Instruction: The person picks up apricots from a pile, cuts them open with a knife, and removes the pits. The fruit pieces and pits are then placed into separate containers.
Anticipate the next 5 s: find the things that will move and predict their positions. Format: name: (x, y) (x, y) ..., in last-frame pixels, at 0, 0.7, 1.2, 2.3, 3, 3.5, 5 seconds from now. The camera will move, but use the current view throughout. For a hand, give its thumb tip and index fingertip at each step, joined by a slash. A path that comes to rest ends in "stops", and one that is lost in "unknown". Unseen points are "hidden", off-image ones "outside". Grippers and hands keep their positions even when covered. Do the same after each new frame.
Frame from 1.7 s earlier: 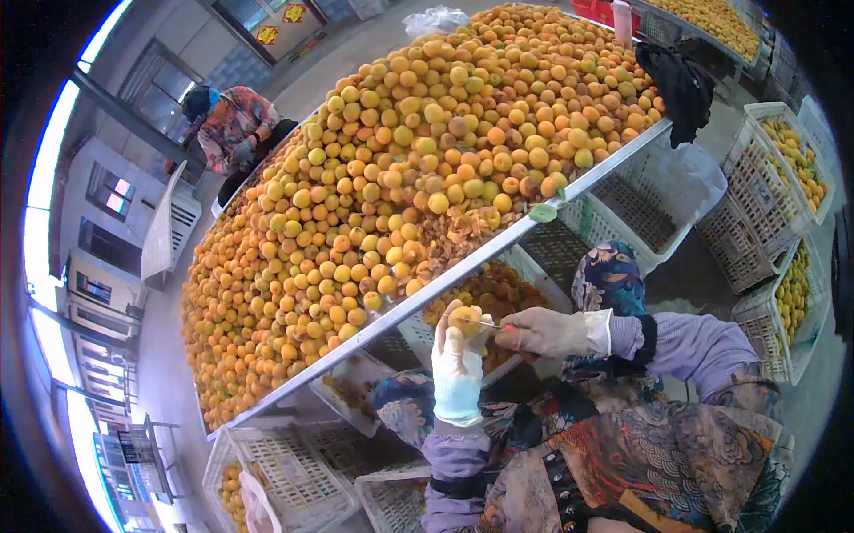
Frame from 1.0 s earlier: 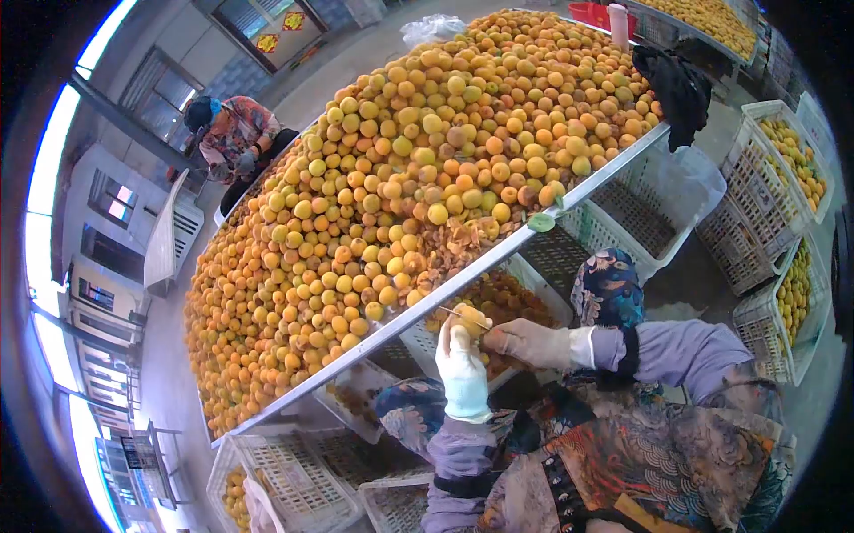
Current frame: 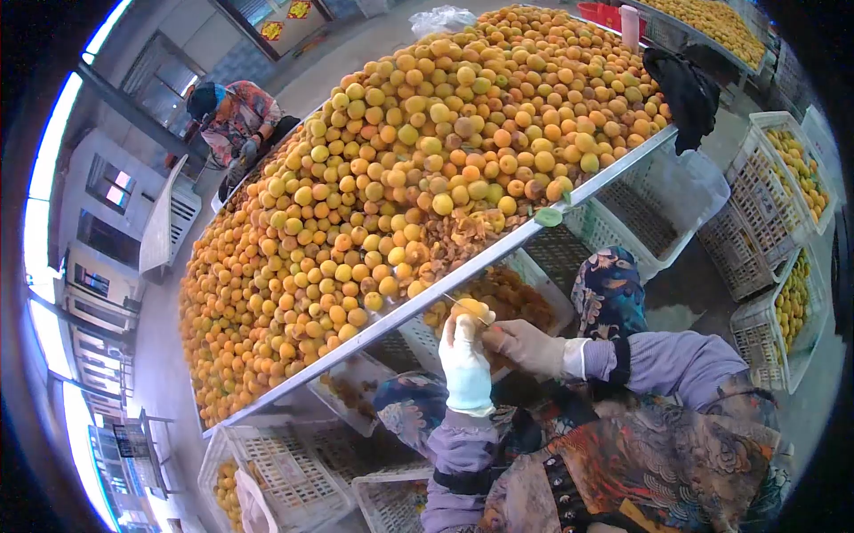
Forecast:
red-handled pitting knife: (484, 325) (490, 323) (486, 325) (513, 270) (482, 269) (471, 272) (495, 272)
yellow-orange apricot: (470, 314) (472, 314) (472, 315) (473, 317) hidden hidden (487, 306)
left hand: (462, 319)/(472, 305) (461, 318)/(476, 309) (457, 311)/(482, 307) (469, 316)/(461, 300) (469, 294)/(468, 294) (456, 291)/(472, 280) (500, 317)/(473, 293)
right hand: (482, 337)/(478, 349) (488, 331)/(490, 351) (480, 334)/(478, 345) (501, 278)/(500, 292) (472, 274)/(472, 288) (463, 285)/(471, 287) (488, 281)/(482, 290)

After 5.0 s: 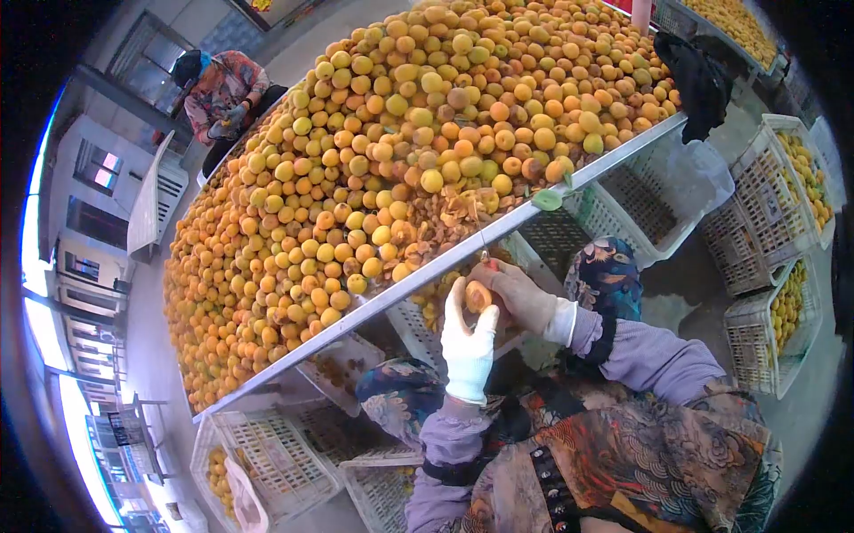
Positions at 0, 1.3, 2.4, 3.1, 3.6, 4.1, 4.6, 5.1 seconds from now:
red-handled pitting knife: (487, 260) (503, 265) (536, 245) (517, 267) (528, 244) (524, 250) (528, 254) (509, 270)
yellow-orange apricot: (478, 297) (509, 343) (524, 346) (520, 345) (521, 337) (519, 346) (513, 348) (481, 333)
left hand: (491, 310)/(463, 282) (513, 357)/(513, 333) (525, 354)/(522, 331) (518, 349)/(518, 327) (521, 350)/(512, 320) (520, 355)/(511, 325) (515, 358)/(508, 337) (481, 335)/(475, 324)
right hand: (479, 269)/(472, 279) (476, 295)/(487, 312) (513, 251)/(525, 280) (487, 287)/(508, 315) (511, 248)/(525, 274) (506, 256)/(511, 275) (509, 253)/(516, 277) (490, 281)/(491, 300)

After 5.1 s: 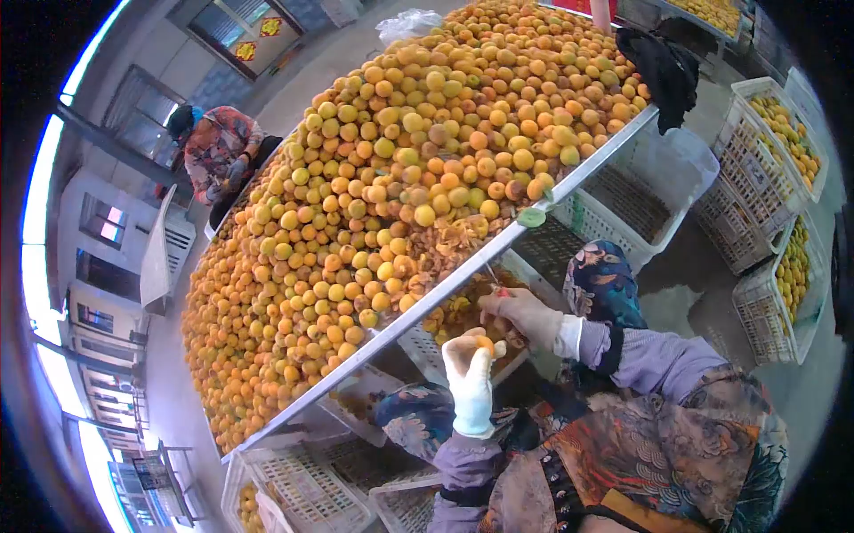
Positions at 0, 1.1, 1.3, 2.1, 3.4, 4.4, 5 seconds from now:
red-handled pitting knife: (500, 288) (477, 300) (475, 298) (479, 279) (479, 264) (466, 326) (471, 343)
yellow-orange apricot: (482, 348) (471, 335) (470, 336) (451, 337) hidden hidden hidden
left hand: (481, 350)/(475, 341) (453, 325)/(451, 315) (445, 326)/(445, 314) (421, 321)/(427, 314) (342, 260)/(317, 249) (437, 343)/(422, 312) (441, 359)/(426, 323)
right hand: (484, 300)/(488, 317) (460, 319)/(474, 316) (459, 320)/(469, 312) (469, 300)/(468, 290) (471, 279)/(466, 275) (474, 335)/(484, 358) (475, 352)/(489, 374)

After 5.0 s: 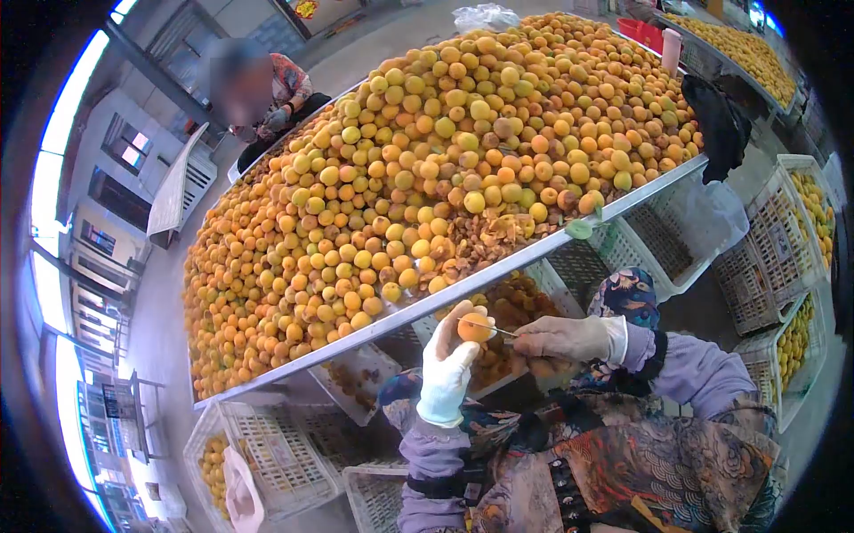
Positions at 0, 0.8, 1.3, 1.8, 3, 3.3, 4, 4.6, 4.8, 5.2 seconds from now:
red-handled pitting knife: (512, 336) (501, 336) (493, 335) (491, 338) (494, 306) (495, 298) (498, 292) (505, 304) (526, 290) (519, 281)
orange apricot: (475, 328) (472, 325) (473, 323) (472, 321) (466, 327) (498, 342) (485, 330) (482, 333) (489, 335) (469, 342)
left hand: (478, 346)/(467, 307) (470, 339)/(473, 305) (459, 338)/(477, 306) (451, 328)/(477, 306) (466, 332)/(460, 311) (521, 347)/(485, 320) (469, 321)/(486, 317) (463, 323)/(481, 311) (477, 330)/(488, 324) (438, 332)/(480, 328)
right hand: (518, 345)/(521, 371) (510, 350)/(510, 379) (503, 339)/(496, 379) (497, 349)/(494, 374) (513, 321)/(506, 349) (489, 306)/(485, 319) (486, 299)/(485, 307) (490, 321)/(495, 319) (507, 309)/(507, 310) (505, 293)/(507, 294)

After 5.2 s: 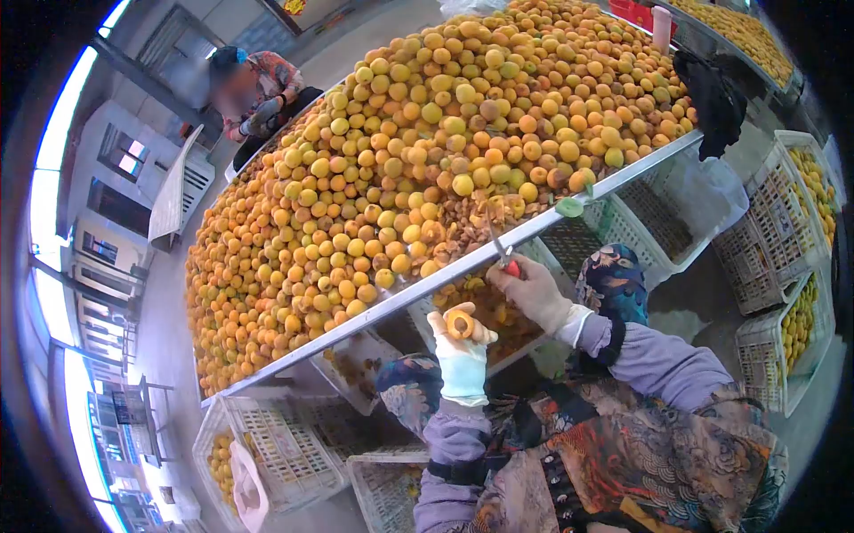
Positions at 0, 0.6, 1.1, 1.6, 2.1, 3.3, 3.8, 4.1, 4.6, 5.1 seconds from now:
red-handled pitting knife: (507, 261) (524, 243) (511, 252) (530, 241) (550, 207) (531, 216) (525, 246) (512, 255) (489, 275) (484, 318)
orange apricot: (459, 324) (505, 343) (521, 345) (525, 337) (500, 307) hidden hidden hidden hidden hidden
yellow apricot: hidden hidden hidden hidden hidden hidden hidden (368, 210) (433, 274) (446, 305)
left hand: (427, 315)/(470, 310) (521, 338)/(497, 314) (493, 324)/(531, 337) (496, 312)/(539, 338) (482, 297)/(514, 290) (420, 250)/(403, 237) (375, 222)/(367, 198) (373, 217)/(358, 199) (419, 291)/(428, 263) (441, 323)/(440, 282)
right hand: (494, 274)/(496, 274) (505, 250)/(511, 292) (498, 273)/(514, 300) (516, 246)/(535, 274) (537, 204)/(544, 235) (522, 228)/(518, 237) (520, 259)/(513, 257) (507, 270)/(507, 273) (493, 281)/(486, 310) (488, 330)/(490, 359)

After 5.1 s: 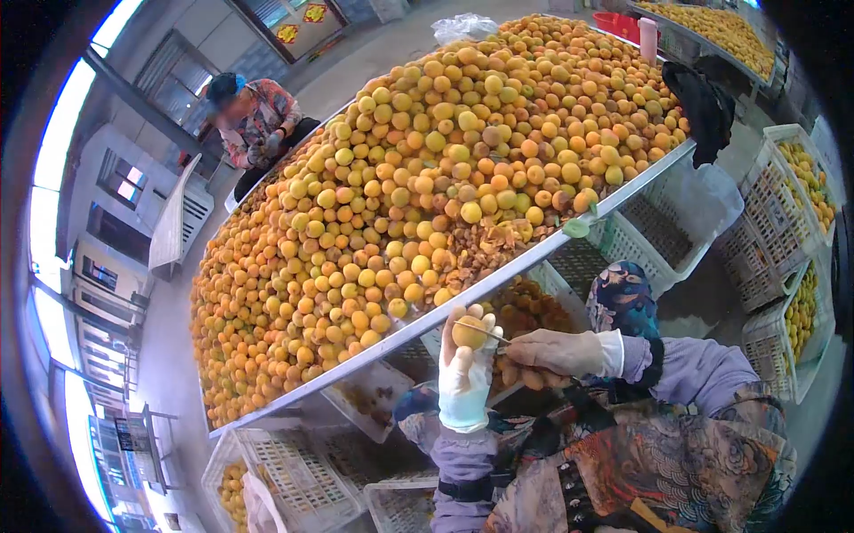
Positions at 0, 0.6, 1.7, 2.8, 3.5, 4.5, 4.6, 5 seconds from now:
red-handled pitting knife: (506, 341) (506, 338) (507, 338) (523, 360) (519, 360) (505, 344) stops
left hand: (466, 349)/(460, 309) (485, 343)/(469, 309) (474, 329)/(476, 311) (444, 337)/(467, 318) (458, 341)/(475, 321) (468, 331)/(489, 315) stops
right hand: (511, 353)/(514, 380) (509, 347)/(519, 378) (506, 348)/(513, 374) (519, 371)/(530, 390) (520, 369)/(529, 392) (507, 346)/(508, 372) (509, 343)/(509, 374) (506, 352)/(511, 379)

